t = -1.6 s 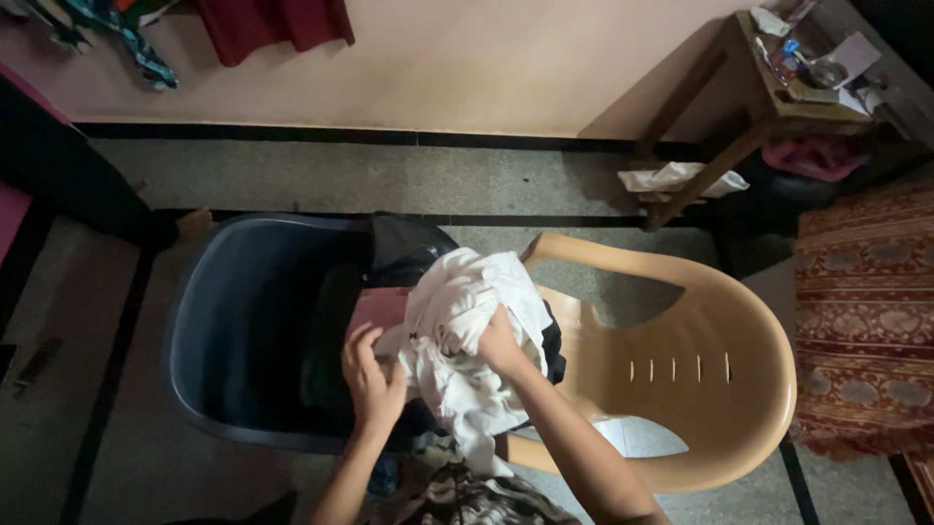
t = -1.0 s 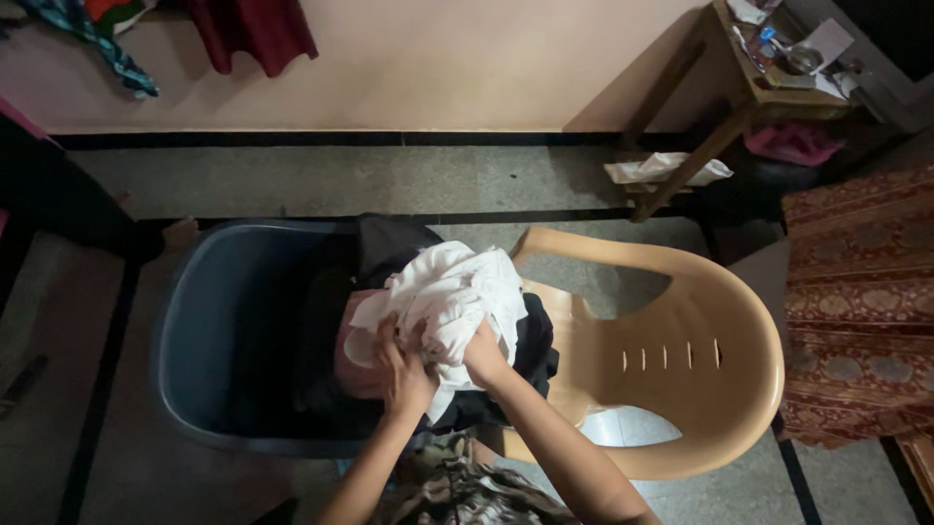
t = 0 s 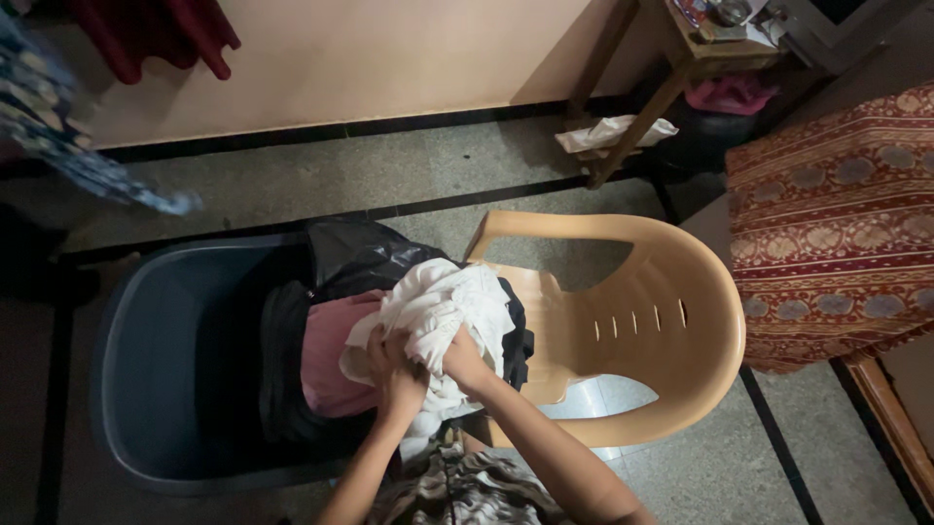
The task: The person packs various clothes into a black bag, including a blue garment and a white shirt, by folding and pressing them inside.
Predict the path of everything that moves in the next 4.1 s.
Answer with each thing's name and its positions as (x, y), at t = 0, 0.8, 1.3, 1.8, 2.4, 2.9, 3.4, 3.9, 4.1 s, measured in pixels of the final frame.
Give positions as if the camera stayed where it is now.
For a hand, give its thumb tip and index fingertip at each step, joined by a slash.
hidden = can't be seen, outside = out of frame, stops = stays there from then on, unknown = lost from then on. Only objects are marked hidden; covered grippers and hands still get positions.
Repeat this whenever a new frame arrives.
white printed shirt: (438, 328) (437, 330) (426, 342) (440, 336) (416, 367) (411, 353) (402, 362) (412, 375) (418, 384)
left hand: (421, 361)/(403, 331) (420, 361)/(401, 332) (389, 353)/(381, 322) (384, 329)/(395, 317) (356, 323)/(364, 328) (299, 308)/(319, 308) (370, 324)/(367, 294) (380, 345)/(374, 332) (380, 355)/(377, 345)
right hand: (419, 341)/(414, 326) (417, 342)/(410, 331) (429, 338)/(414, 325) (412, 358)/(410, 330) (426, 337)/(421, 322) (473, 365)/(464, 351) (430, 393)/(419, 378) (452, 406)/(432, 392) (457, 407)/(437, 392)

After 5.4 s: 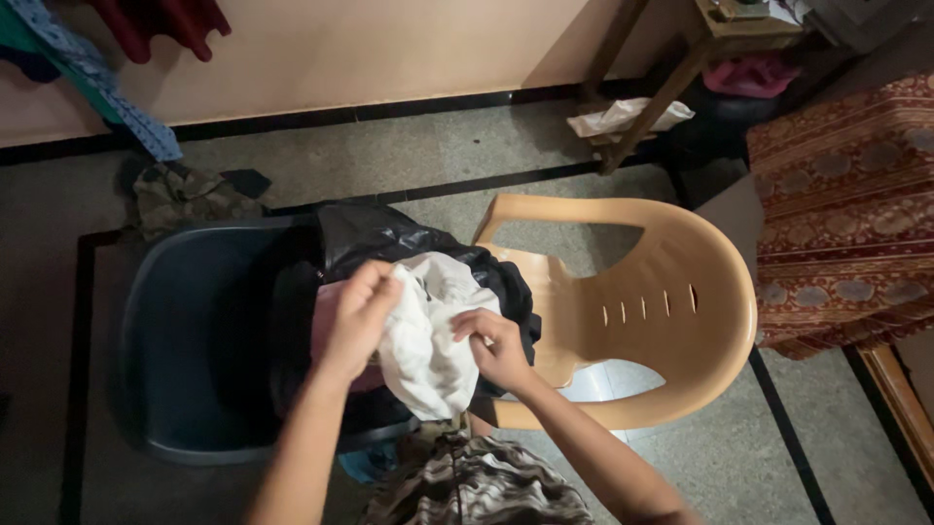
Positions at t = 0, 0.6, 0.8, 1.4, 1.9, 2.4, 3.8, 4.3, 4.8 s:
white printed shirt: (433, 332) (449, 306) (449, 314) (430, 317) (441, 302) (431, 295) (454, 308) (436, 314) (411, 312)
left hand: (400, 280)/(407, 281) (501, 379)/(501, 379) (430, 327)/(433, 320) (356, 318)/(354, 289) (426, 344)/(422, 320) (380, 290)/(383, 274) (452, 362)/(441, 341) (467, 376)/(440, 402) (320, 288)/(316, 280)
right hand: (477, 338)/(463, 336) (397, 287)/(385, 267) (405, 331)/(388, 310) (498, 337)/(501, 283) (465, 331)/(460, 317) (461, 338)/(473, 259) (425, 358)/(418, 343) (380, 319)/(372, 296) (448, 353)/(437, 350)

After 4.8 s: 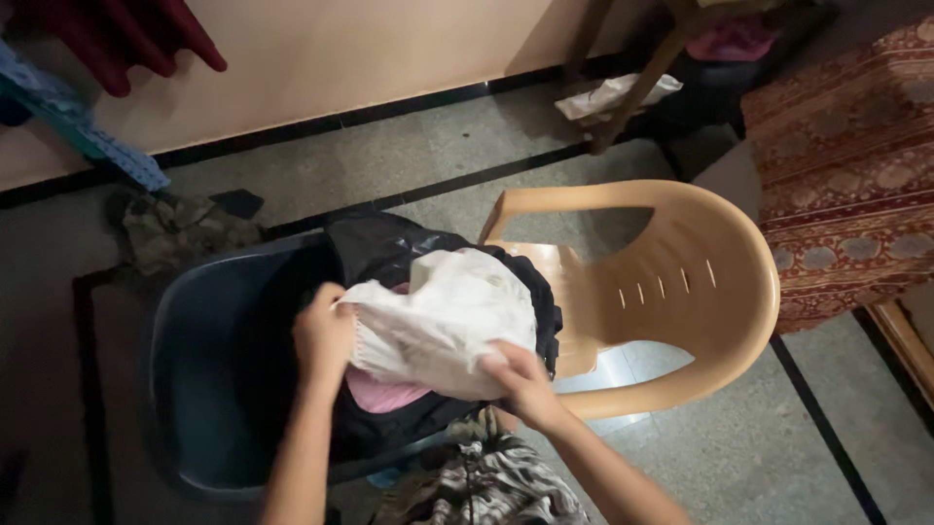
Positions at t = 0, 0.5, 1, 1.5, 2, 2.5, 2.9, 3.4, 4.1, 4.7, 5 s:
white printed shirt: (445, 324) (452, 328) (473, 341) (473, 343) (485, 331) (463, 324) (505, 322) (460, 334) (479, 211) (442, 200) (454, 200)
left hand: (351, 307)/(346, 299) (393, 328)/(406, 300) (425, 374)/(420, 341) (424, 368)/(422, 368) (453, 361)/(463, 333) (349, 306)/(353, 285) (425, 383)/(419, 355) (366, 374)/(352, 350) (253, 257)/(222, 203) (225, 187)/(182, 142) (256, 213)/(225, 179)
right hand: (488, 363)/(476, 360) (490, 326)/(492, 306) (443, 349)/(444, 345) (441, 375)/(429, 333) (488, 403)/(476, 388) (535, 405)/(522, 364) (616, 296)/(598, 267) (558, 358)/(572, 342) (647, 209)/(638, 165) (619, 213)/(622, 143) (627, 214)/(630, 141)

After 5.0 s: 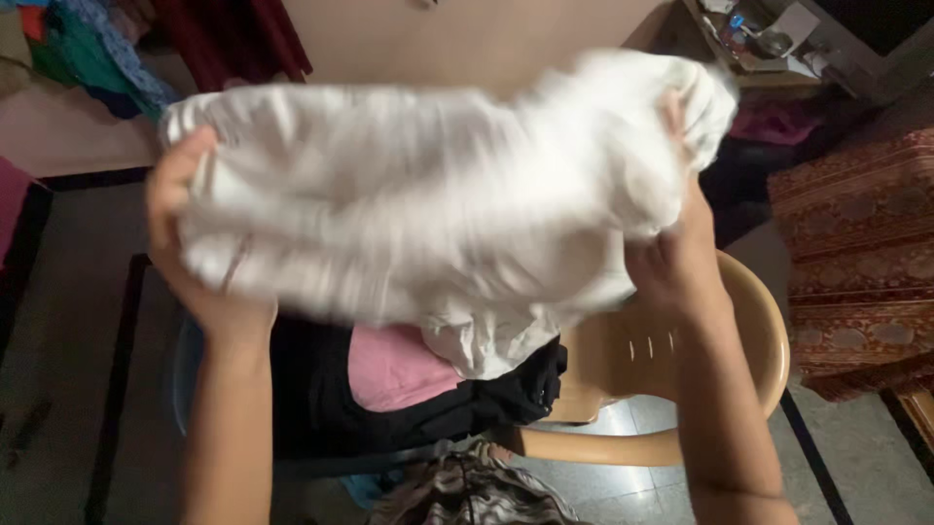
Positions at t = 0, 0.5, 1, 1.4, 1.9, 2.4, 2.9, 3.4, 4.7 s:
white printed shirt: (452, 204) (468, 284) (455, 286) (443, 347) (467, 328) (462, 329) (459, 342) (464, 340) (437, 335)
left hand: (279, 197)/(258, 168) (255, 249)/(246, 226) (313, 300)/(321, 277) (286, 317)/(300, 312) (416, 370)/(431, 372) (379, 389)/(377, 380) (391, 410)/(380, 404) (394, 405)/(380, 403) (283, 363)/(276, 352)
right hand: (613, 232)/(619, 166) (574, 250)/(567, 185) (567, 280)/(564, 230) (610, 337)/(578, 324) (539, 381)/(551, 380) (568, 357)/(550, 361) (528, 412)/(519, 406) (514, 413)/(518, 420) (648, 336)/(636, 346)

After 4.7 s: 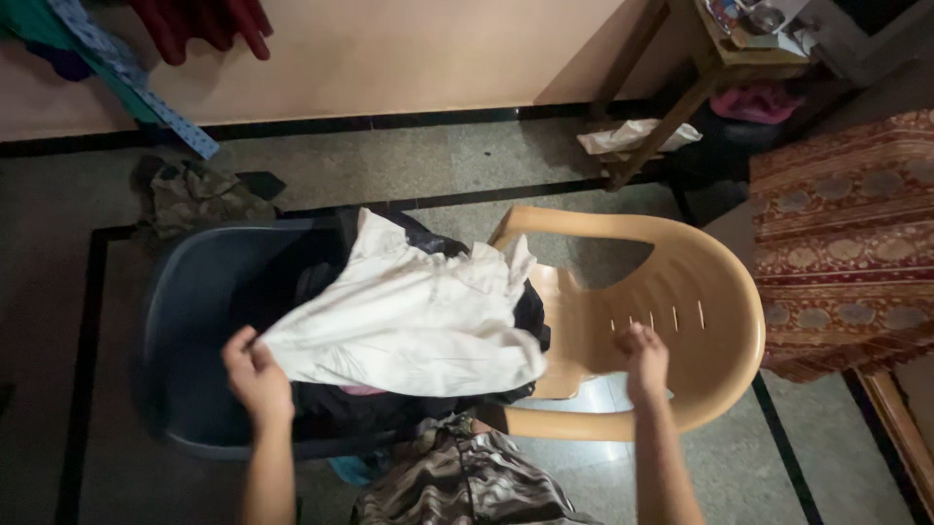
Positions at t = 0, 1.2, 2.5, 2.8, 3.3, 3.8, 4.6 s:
white printed shirt: (423, 318) (435, 318) (432, 292) (435, 303) (440, 305) stops
left hand: (263, 344)/(256, 332) (356, 358)/(353, 350) (346, 337)/(344, 306) (351, 354)/(349, 326) (384, 360)/(397, 349) (430, 366)/(424, 358) (420, 348)/(413, 350)
right hand: (634, 323)/(622, 333) (449, 424)/(458, 413) (535, 299)/(516, 271) (492, 346)/(488, 343) (453, 363)/(454, 319) (447, 370)/(453, 325) (430, 352)/(433, 347)

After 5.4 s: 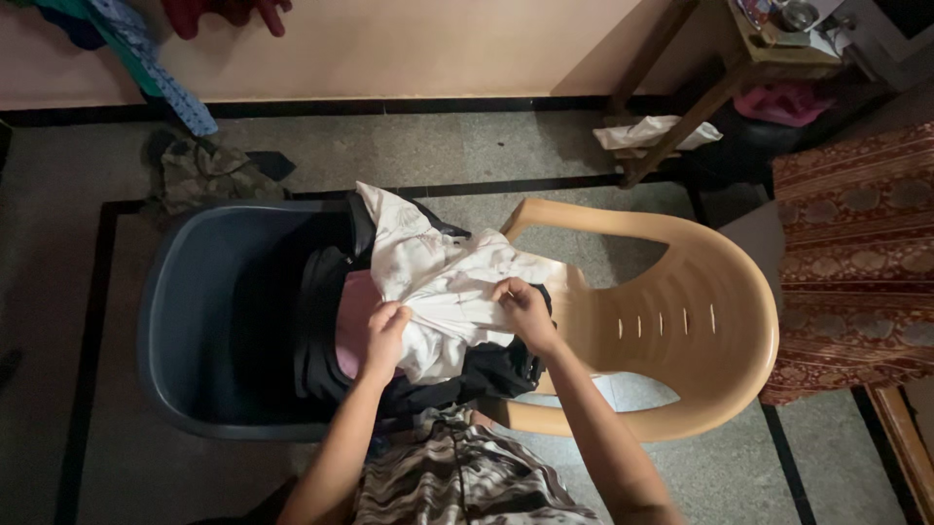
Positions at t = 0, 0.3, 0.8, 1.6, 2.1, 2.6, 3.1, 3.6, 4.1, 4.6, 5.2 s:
white printed shirt: (445, 284) (443, 284) (446, 295) (457, 339) (477, 208) (488, 199) (495, 190) (484, 171) (456, 330) (477, 292) (449, 319)
left hand: (407, 312)/(410, 314) (419, 317)/(424, 322) (381, 329)/(395, 313) (365, 422)/(365, 421) (297, 154)/(291, 106) (227, 66)/(201, 0) (113, 58)/(98, 24) (133, 77)/(79, 46) (281, 421)/(281, 402) (311, 328)/(288, 344) (391, 411)/(394, 386)
right hand: (498, 295)/(493, 294) (461, 307)/(467, 312) (506, 296)/(506, 302) (576, 376)/(579, 386) (700, 187)/(688, 175) (817, 135)/(791, 145) (883, 138)/(884, 120) (865, 169)/(888, 142) (680, 357)/(684, 337) (673, 312)/(666, 317) (523, 363)/(512, 333)

